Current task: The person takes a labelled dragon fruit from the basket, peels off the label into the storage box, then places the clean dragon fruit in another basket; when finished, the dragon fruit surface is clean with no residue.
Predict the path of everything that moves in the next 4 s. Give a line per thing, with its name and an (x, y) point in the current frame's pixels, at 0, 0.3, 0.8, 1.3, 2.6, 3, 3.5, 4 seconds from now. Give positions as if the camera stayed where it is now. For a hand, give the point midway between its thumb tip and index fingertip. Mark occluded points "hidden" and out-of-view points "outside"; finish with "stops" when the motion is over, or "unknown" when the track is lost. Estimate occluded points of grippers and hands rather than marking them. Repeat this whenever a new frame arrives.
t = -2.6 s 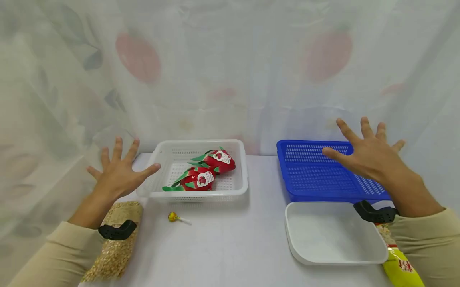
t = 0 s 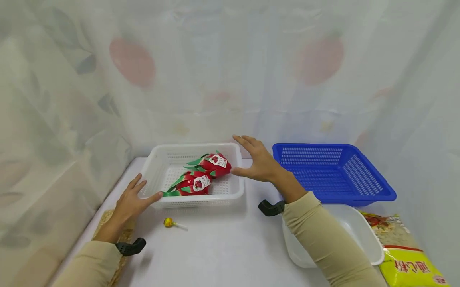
red dragon fruit with green leaves: (193, 184) (193, 184) (193, 184) (193, 184) (192, 182) (193, 170) (208, 167) (230, 190)
white and red fruit label: (201, 183) (201, 183) (201, 183) (201, 183) (198, 178) (203, 166) (223, 162) (251, 187)
right hand: (227, 154) (211, 159) (192, 171) (185, 181) (184, 181) (188, 166) (205, 161) (230, 184)

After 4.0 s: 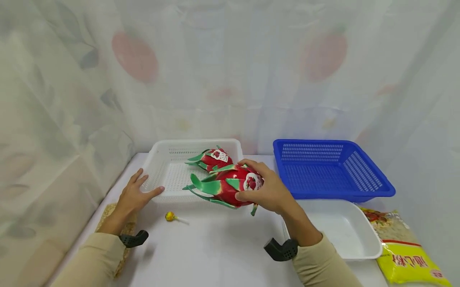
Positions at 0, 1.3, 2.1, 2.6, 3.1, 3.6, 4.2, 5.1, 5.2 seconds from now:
red dragon fruit with green leaves: (233, 186) (236, 235) (235, 234) (233, 235) stops
white and red fruit label: (253, 183) (255, 231) (251, 231) (250, 232) (248, 233) (246, 233) stops
left hand: (147, 182) (147, 181) (142, 176) (160, 191) (197, 218) (226, 235) (233, 237) stops
right hand: (232, 180) (236, 227) (233, 226) stops

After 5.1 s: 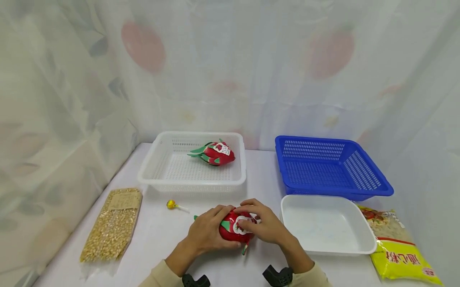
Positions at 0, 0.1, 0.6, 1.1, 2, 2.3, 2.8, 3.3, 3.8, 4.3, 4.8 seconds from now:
white and red fruit label: (243, 225) (242, 224) (244, 224) (252, 223) (277, 203) (295, 210) (297, 222) (296, 226) stops
right hand: (232, 218) (231, 220) (235, 223) (244, 222) (279, 198) (297, 203) (296, 215) (293, 222) (290, 228) (292, 226) (294, 220)

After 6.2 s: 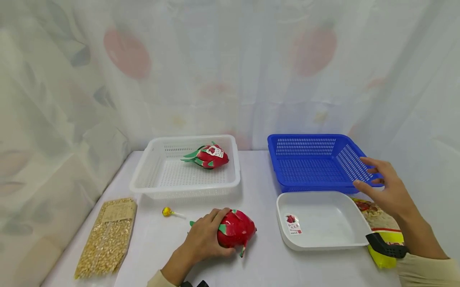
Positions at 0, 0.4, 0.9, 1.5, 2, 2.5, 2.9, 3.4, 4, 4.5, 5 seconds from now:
red dragon fruit with green leaves: (229, 229) (229, 228) (229, 228) (232, 227) (251, 190) (299, 159) (320, 162) (323, 170) (333, 174) (341, 176) (341, 176)
left hand: (228, 232) (228, 232) (227, 232) (231, 229) (250, 191) (296, 158) (316, 160) (316, 171) (318, 173) (332, 168) (319, 160)
right hand: (355, 171) (366, 167) (364, 169) (362, 177) (363, 178) stops

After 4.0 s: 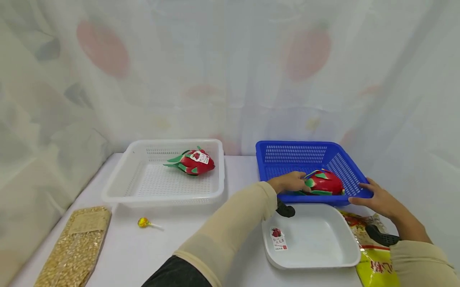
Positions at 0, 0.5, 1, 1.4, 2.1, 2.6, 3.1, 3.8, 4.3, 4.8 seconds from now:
left hand: (307, 183) (321, 178) (306, 170) (286, 165) (225, 157) (185, 156) (146, 154) (106, 163) (104, 177) (112, 182)

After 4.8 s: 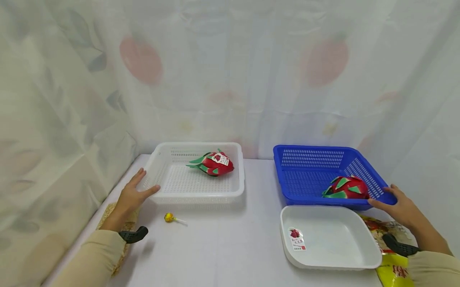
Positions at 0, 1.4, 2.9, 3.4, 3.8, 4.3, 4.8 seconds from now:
right hand: (378, 194) (341, 159) (234, 142) (214, 144) (208, 147) (206, 153) (203, 160)

